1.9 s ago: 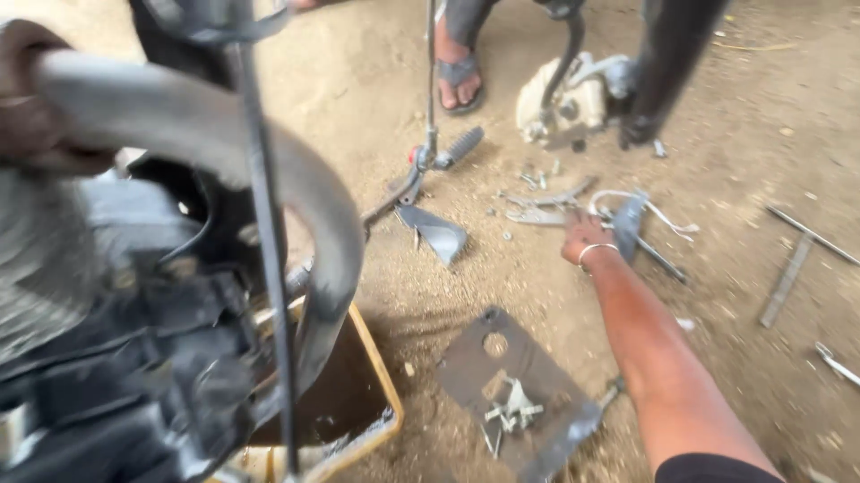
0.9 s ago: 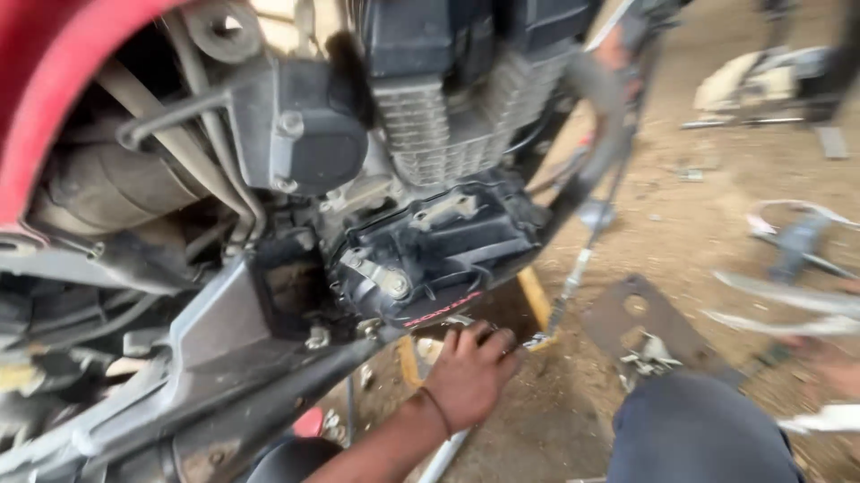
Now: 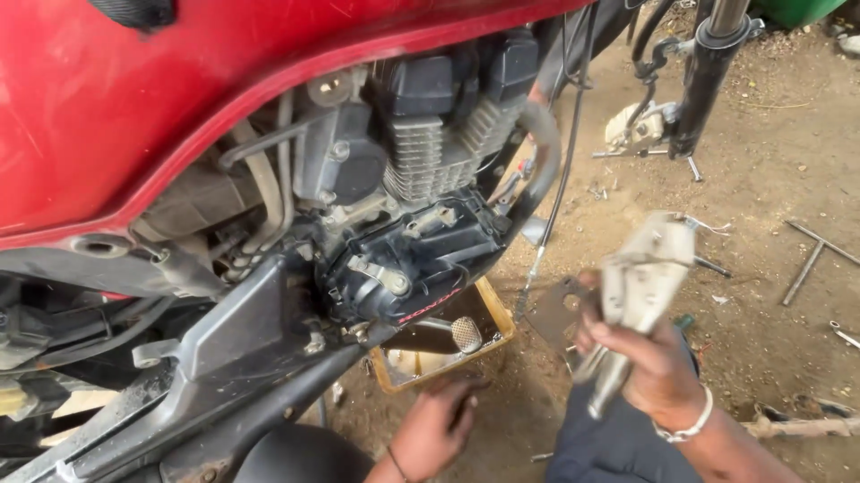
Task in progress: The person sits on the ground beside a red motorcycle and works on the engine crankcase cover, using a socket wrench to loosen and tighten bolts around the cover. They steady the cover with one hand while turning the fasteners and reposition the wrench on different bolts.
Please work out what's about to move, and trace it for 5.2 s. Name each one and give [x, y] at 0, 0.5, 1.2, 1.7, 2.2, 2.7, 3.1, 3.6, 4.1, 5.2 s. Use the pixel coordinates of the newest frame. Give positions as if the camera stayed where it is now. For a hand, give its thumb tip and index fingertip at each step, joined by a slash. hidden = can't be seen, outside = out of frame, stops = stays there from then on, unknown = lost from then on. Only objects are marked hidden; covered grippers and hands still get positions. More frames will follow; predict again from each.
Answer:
metal locking pliers: [634, 302] [659, 271] [578, 236] [543, 233] [538, 233] [518, 224] [544, 209] [549, 236] [527, 224] [536, 228]
left hand: [470, 400]/[483, 379] [542, 299]/[516, 267] [540, 259]/[555, 256] [589, 242]/[567, 224] [561, 228]/[555, 214] [536, 207]/[537, 212] [580, 213]/[574, 226] [549, 238]/[558, 235] [550, 234]/[543, 210] [550, 304]/[542, 292]
right hand: [589, 342]/[570, 299] [604, 342]/[609, 293] [623, 275]/[622, 254] [607, 272]/[596, 246] [593, 270]/[582, 232] [564, 254]/[554, 229] [581, 244]/[584, 229] [582, 293]/[574, 250] [572, 248]/[561, 222] [573, 242]/[575, 230]

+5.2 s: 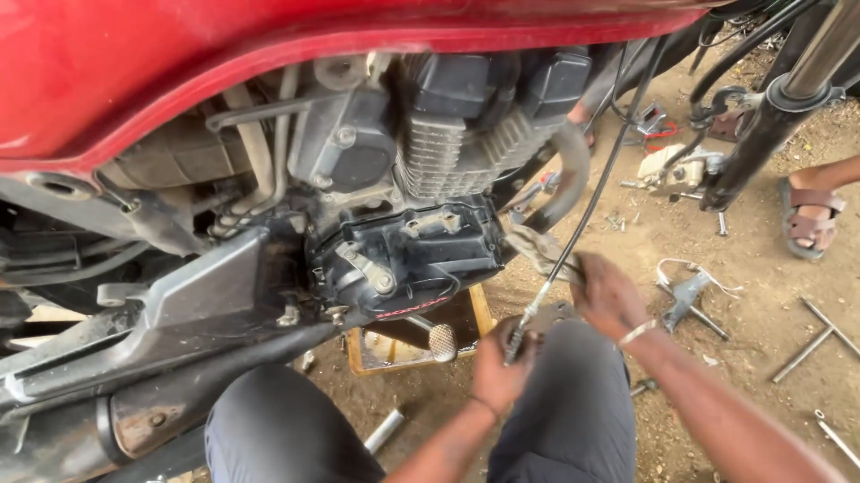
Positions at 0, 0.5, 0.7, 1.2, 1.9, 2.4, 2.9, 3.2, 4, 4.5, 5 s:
metal locking pliers: [544, 255] [659, 355] hidden hidden hidden hidden hidden hidden hidden hidden hidden
small metal bolt: hidden hidden hidden hidden hidden [497, 235] [497, 227] [497, 236] [546, 314] [562, 338] hidden
left hand: [537, 336]/[532, 321] [530, 247]/[532, 232] [532, 231]/[528, 224] [518, 232]/[526, 214] [444, 362]/[440, 353] [390, 321]/[396, 328] [398, 318]/[403, 325] [397, 324]/[400, 327] [382, 328]/[385, 313] [394, 339]/[391, 325] [354, 319]/[363, 317]
right hand: [577, 278]/[583, 267] [649, 382]/[660, 388] [629, 477]/[638, 481] outside [502, 219]/[504, 231] [499, 247]/[501, 237] [500, 227]/[517, 216] [496, 246]/[497, 209] [618, 357]/[627, 354] [542, 362]/[560, 351] [613, 329]/[618, 320]

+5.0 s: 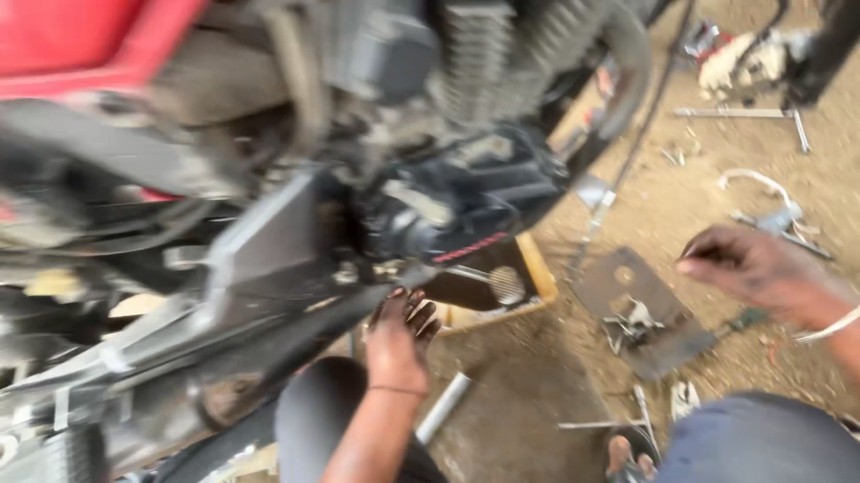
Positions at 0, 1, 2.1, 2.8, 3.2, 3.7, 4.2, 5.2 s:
black Honda crankcase cover: [464, 199] [478, 209] [476, 195] [475, 187] [478, 186] [471, 194] [470, 196] [464, 184]
left hand: [402, 291]/[410, 289] [385, 254]/[406, 242] [376, 247]/[400, 244] [377, 239]/[403, 252] [377, 239]/[404, 242] [373, 243]/[398, 241] [374, 250]/[405, 250] [413, 256]/[405, 243]
right hand: [686, 270]/[686, 262] [578, 154]/[557, 155] [579, 145]/[564, 152] [570, 133]/[567, 135] [576, 129]/[569, 146] [572, 151]/[568, 142] [563, 151]/[571, 147] [558, 133]/[577, 139]

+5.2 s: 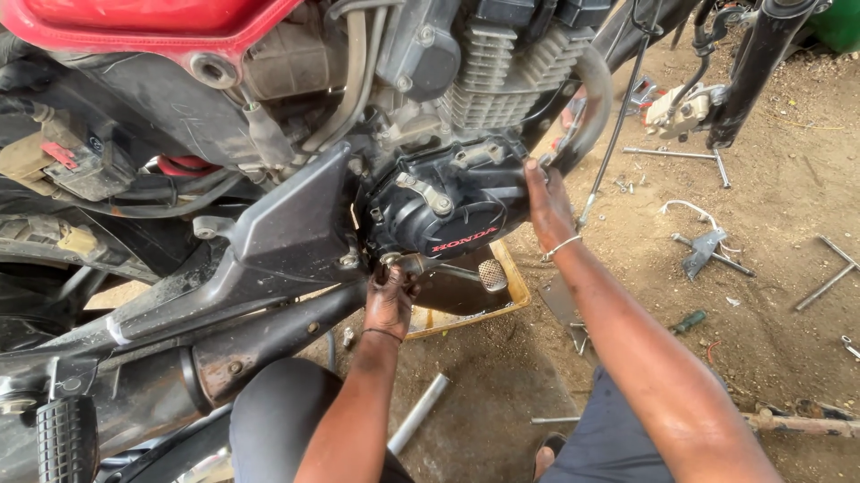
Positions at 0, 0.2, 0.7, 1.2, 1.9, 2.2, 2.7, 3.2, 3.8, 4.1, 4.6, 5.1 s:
left hand: [401, 266]/[392, 256] [403, 265]/[395, 255] [405, 264]/[394, 255] [392, 264]/[391, 259] [400, 262]/[392, 257] [400, 261]/[398, 257] [384, 254]/[396, 254] [378, 251]/[396, 249] stops
right hand: [530, 160]/[545, 168] [532, 163]/[538, 168] [534, 158]/[533, 173] [515, 161]/[533, 166] [522, 165]/[529, 171] [531, 162]/[529, 177] [533, 161]/[532, 170] [532, 162]/[532, 173] [530, 160]/[527, 175] [531, 163]/[528, 179] [531, 162]/[534, 171] [529, 168]/[531, 168]

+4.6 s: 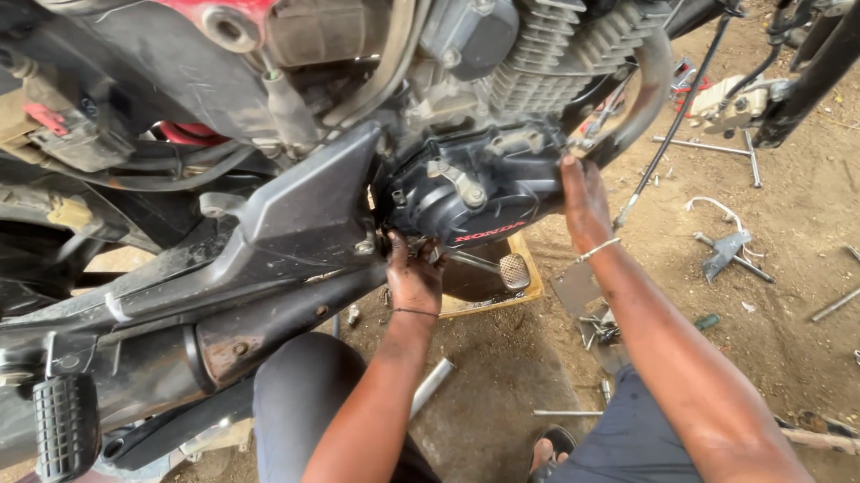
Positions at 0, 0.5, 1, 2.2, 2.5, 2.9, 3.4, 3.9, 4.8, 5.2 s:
black Honda crankcase cover: [480, 189] [478, 188] [481, 193] [478, 194] [481, 186] [495, 189] [492, 193] [497, 200] [480, 196] [484, 193]
left hand: [389, 233]/[412, 230] [389, 232]/[410, 231] [396, 235]/[415, 234] [426, 237]/[390, 249] [474, 166]/[425, 162] [516, 192]/[444, 176] [480, 183]/[450, 160] [486, 193]/[475, 156] [477, 188]/[456, 166] [484, 195]/[462, 163]
right hand: [566, 150]/[565, 160] [563, 157]/[562, 157] [563, 159]/[579, 151] [564, 158]/[569, 172] [565, 168]/[573, 180] [580, 167]/[573, 175] [574, 170]/[566, 179] [582, 169]/[567, 178] [559, 169]/[561, 177] [566, 176]/[566, 183]

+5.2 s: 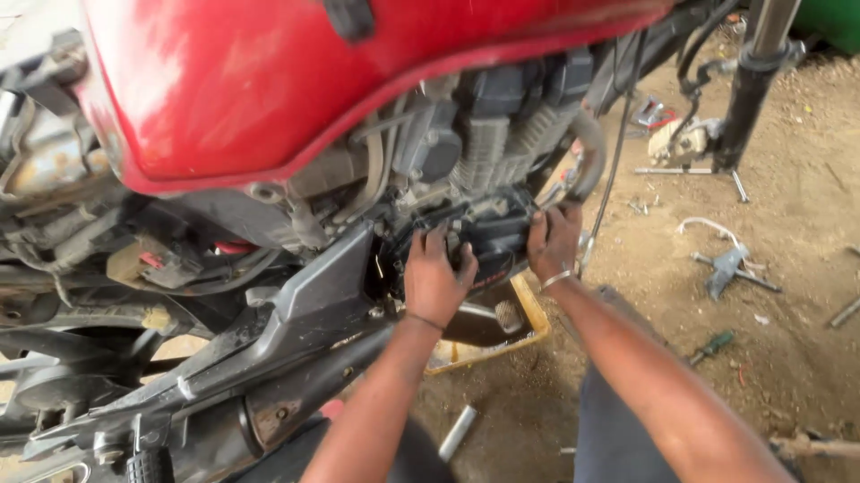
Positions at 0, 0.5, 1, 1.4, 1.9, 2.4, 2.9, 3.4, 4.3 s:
left hand: [466, 247]/[442, 224] [469, 248]/[434, 233] [472, 247]/[450, 223] [404, 313]/[390, 314] [389, 288]/[419, 284] [385, 287]/[419, 287] [384, 285]/[426, 285] [384, 286]/[424, 292] [388, 285]/[413, 273]
right hand: [539, 215]/[542, 219] [539, 215]/[544, 218] [539, 210]/[539, 225] [532, 209]/[540, 216] [530, 200]/[541, 217] [532, 203]/[542, 218] [535, 197]/[536, 215] [541, 198]/[542, 201] [536, 200]/[541, 203]

